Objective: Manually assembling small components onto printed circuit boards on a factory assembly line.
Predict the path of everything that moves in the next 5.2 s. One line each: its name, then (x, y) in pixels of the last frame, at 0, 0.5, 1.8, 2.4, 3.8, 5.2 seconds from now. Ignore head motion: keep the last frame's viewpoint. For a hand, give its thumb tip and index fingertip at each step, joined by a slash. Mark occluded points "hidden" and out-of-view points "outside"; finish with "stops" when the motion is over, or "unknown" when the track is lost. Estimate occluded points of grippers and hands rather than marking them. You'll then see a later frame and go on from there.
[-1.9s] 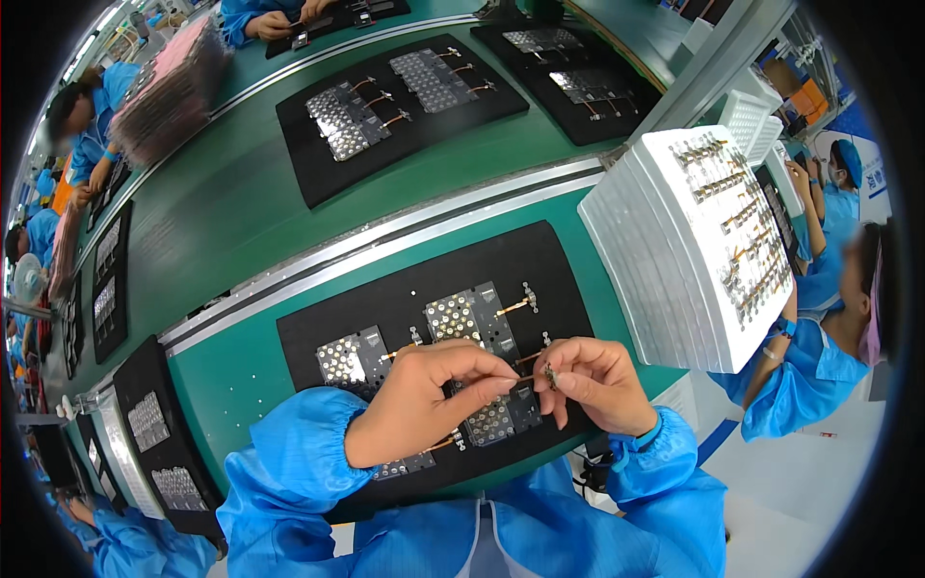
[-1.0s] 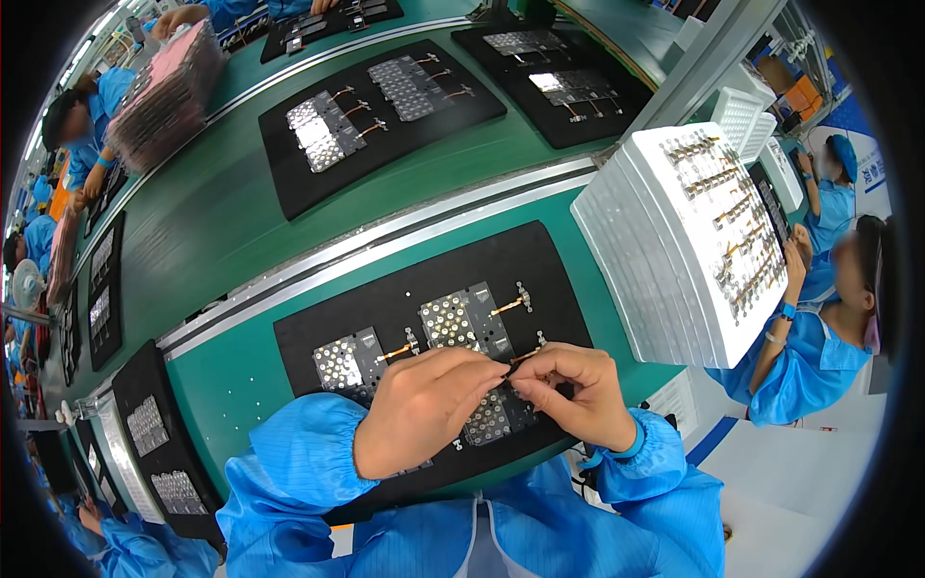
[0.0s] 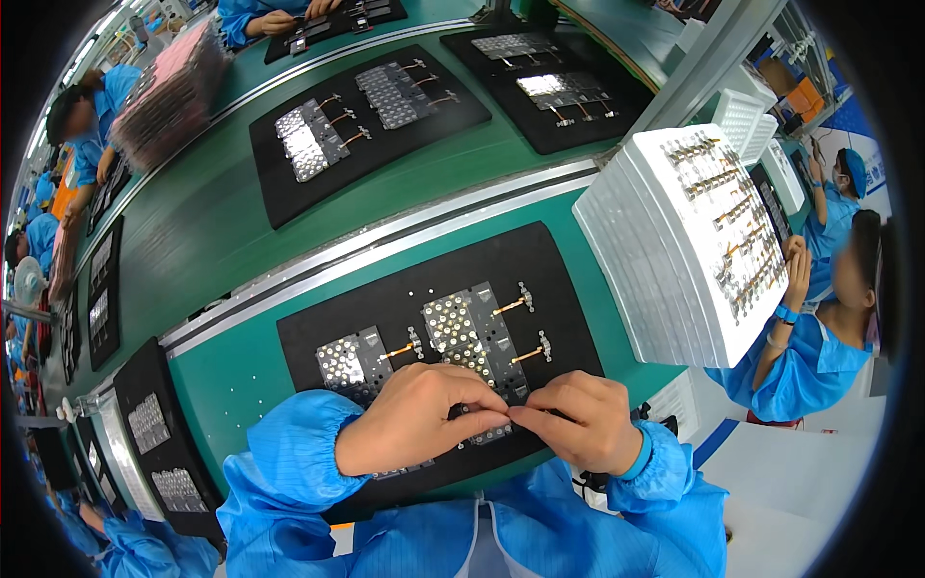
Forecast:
black foam tray with circuit boards: (441, 361) (441, 361) (441, 361) (441, 361) (360, 81) (248, 186)
orange flex cable with metal end: (517, 410) (533, 420) (536, 412) (538, 409) hidden hidden
left hand: (500, 422)/(496, 411) (512, 443)/(531, 418) (502, 441)/(523, 415) (504, 448)/(525, 409) (214, 158)/(242, 140) (144, 461)/(134, 469)
right hand: (531, 423)/(518, 408) (535, 435)/(530, 426) (545, 411)/(546, 404) (545, 407)/(544, 402) (495, 272)/(470, 277) (492, 260)/(495, 262)

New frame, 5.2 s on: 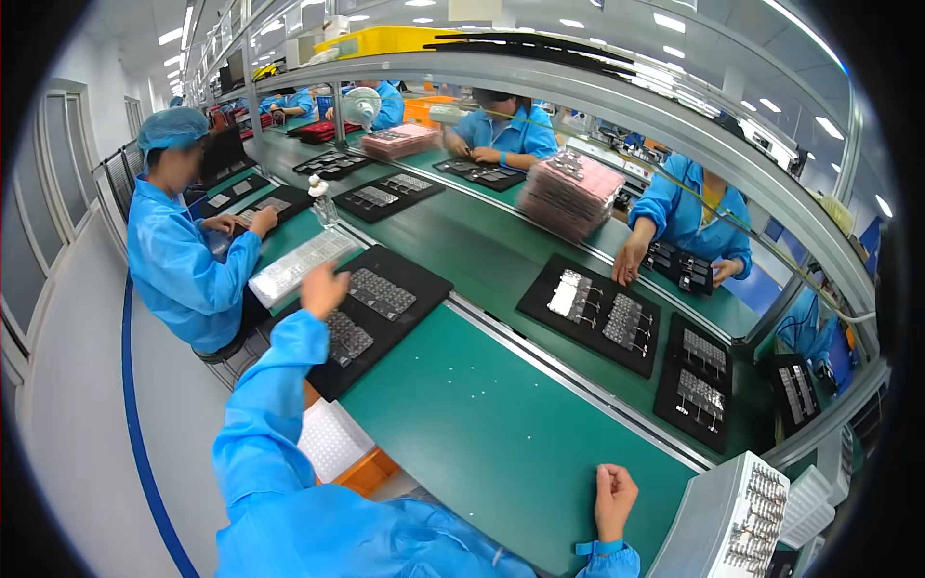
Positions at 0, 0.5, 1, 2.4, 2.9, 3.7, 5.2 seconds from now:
black foam tray with circuit boards: (366, 314) (390, 335) (426, 399) (443, 424) stops
bunch of orange flex cables: hidden hidden hidden hidden hidden (661, 550) (533, 500)
left hand: (345, 273)/(332, 263) (319, 378)/(329, 378) (436, 549)/(470, 547) (385, 354)/(411, 340) (524, 501)/(558, 500) (417, 390)/(443, 382) (273, 217)/(337, 225)
right hand: (600, 467)/(598, 472) (462, 477)/(455, 473) (516, 487)/(532, 474) outside outside (637, 530)/(644, 548) (552, 474)/(547, 484)

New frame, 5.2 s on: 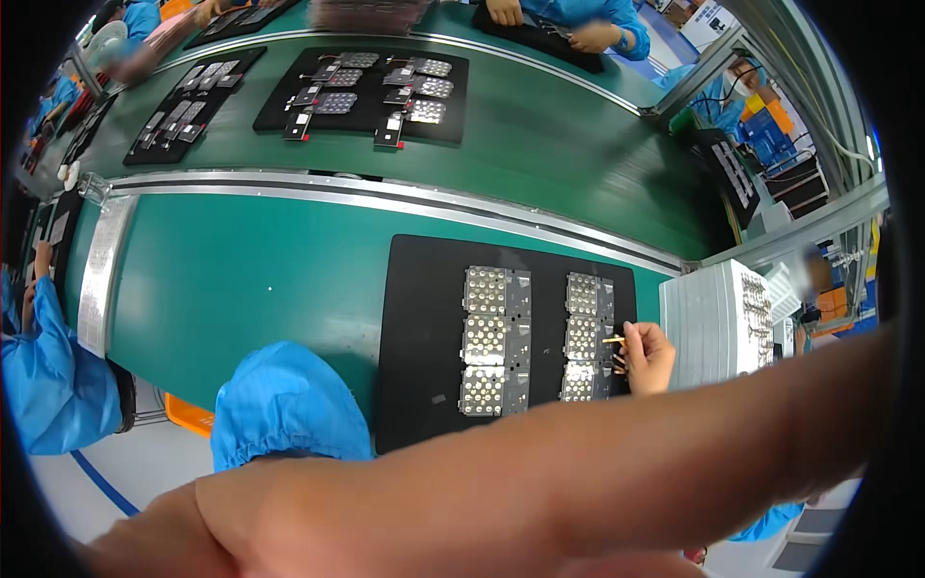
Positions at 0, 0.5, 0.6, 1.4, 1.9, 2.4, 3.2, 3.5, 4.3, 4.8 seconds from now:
bunch of orange flex cables: (619, 354) (547, 367) (546, 367) (544, 376) stops
orange flex cable with metal end: hidden hidden hidden (574, 312) (539, 289) (530, 293) (524, 294) (522, 304) (543, 281) (540, 287)
left hand: (183, 492)/(566, 328) (369, 513)/(556, 301) (389, 506)/(548, 293) (500, 397)/(534, 272) (488, 310)/(482, 250) (477, 296)/(490, 259) (475, 287)/(485, 274) (502, 332)/(500, 321) (505, 311)/(515, 268) (504, 323)/(521, 301)
right hand: (625, 327)/(622, 335) (554, 338)/(558, 337) (556, 335)/(559, 332) (567, 323)/(564, 318) (541, 300)/(536, 295) (529, 308)/(521, 305) (522, 314)/(522, 302) (522, 327)/(517, 312) (539, 300)/(536, 297) (536, 300)/(537, 299)

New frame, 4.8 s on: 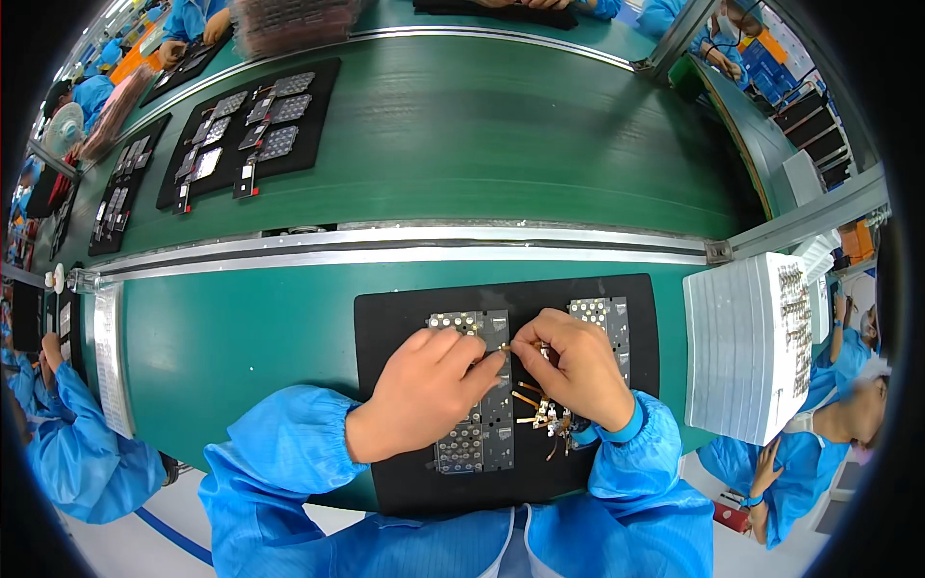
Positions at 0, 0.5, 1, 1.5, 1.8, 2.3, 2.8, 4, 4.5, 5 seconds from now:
orange flex cable with metal end: (515, 347) (516, 344) (520, 340) (535, 336) (555, 326) stops
orange flex cable with metal end: hidden hidden hidden (540, 380) (552, 370) (543, 373) (551, 377) (560, 383) (554, 394) (549, 375)
left hand: (484, 382)/(499, 355) (480, 381)/(501, 355) (492, 379)/(498, 343) (493, 374)/(511, 340) (498, 368)/(513, 338) (519, 378)/(533, 360) (461, 352)/(467, 341) (537, 404)/(549, 384) (513, 398)/(526, 378) (514, 413)/(536, 382)
right hand: (521, 346)/(523, 344) (522, 343)/(523, 341) (523, 342)/(524, 339) (546, 364)/(549, 351) (552, 378)/(555, 369) (550, 379)/(547, 370) (564, 380)/(559, 371) (568, 391)/(564, 389) (573, 399)/(571, 395) (553, 376)/(554, 371)

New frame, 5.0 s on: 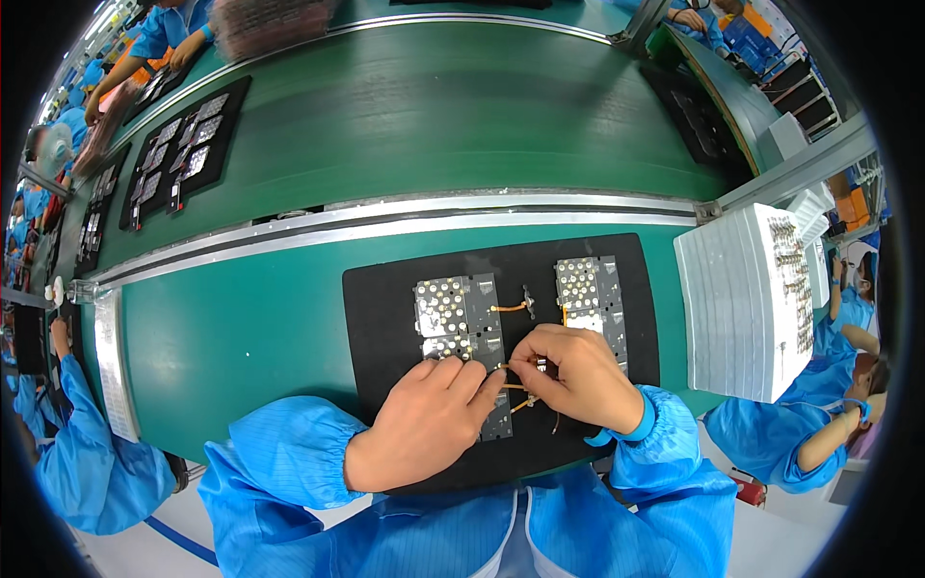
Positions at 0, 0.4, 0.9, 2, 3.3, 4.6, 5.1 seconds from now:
left hand: (479, 409)/(500, 374) (479, 408)/(497, 374) (487, 407)/(500, 365) (485, 355)/(487, 313) (488, 353)/(486, 313) (485, 354)/(496, 310) (167, 401)/(120, 382)
right hand: (519, 367)/(520, 360) (518, 365)/(520, 358) (520, 365)/(521, 362) (521, 314)/(515, 302) (513, 309)/(519, 306) (520, 313)/(520, 291) (612, 324)/(621, 289)

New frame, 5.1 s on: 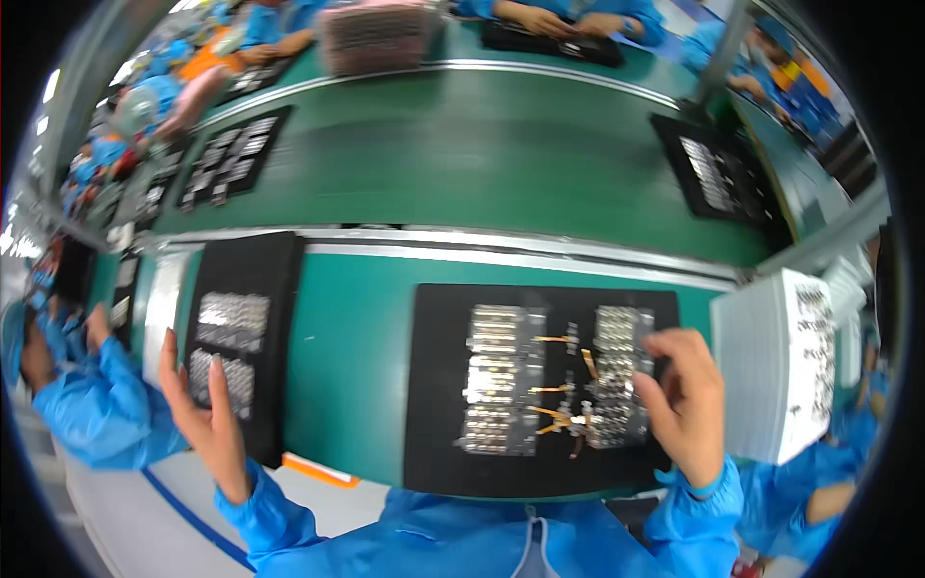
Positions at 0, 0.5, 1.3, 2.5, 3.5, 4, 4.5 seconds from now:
stacked black foam trays with circuit boards: (238, 344) (240, 340) (756, 395) (845, 439) stops
orange flex cable with metal end: hidden hidden hidden (674, 442) (573, 425) (574, 424) (568, 420)
left hand: (215, 362)/(173, 333) (208, 415)/(214, 403) (494, 368)/(552, 358) (662, 428)/(669, 387) (547, 431)/(552, 420) (538, 430)/(554, 415) (482, 411)/(482, 400)
right hand: (642, 380)/(655, 348) (618, 422)/(632, 400) (706, 545)/(752, 458) (668, 445)/(678, 435) (570, 428)/(571, 421) (570, 427)/(569, 419) (570, 442)/(570, 431)

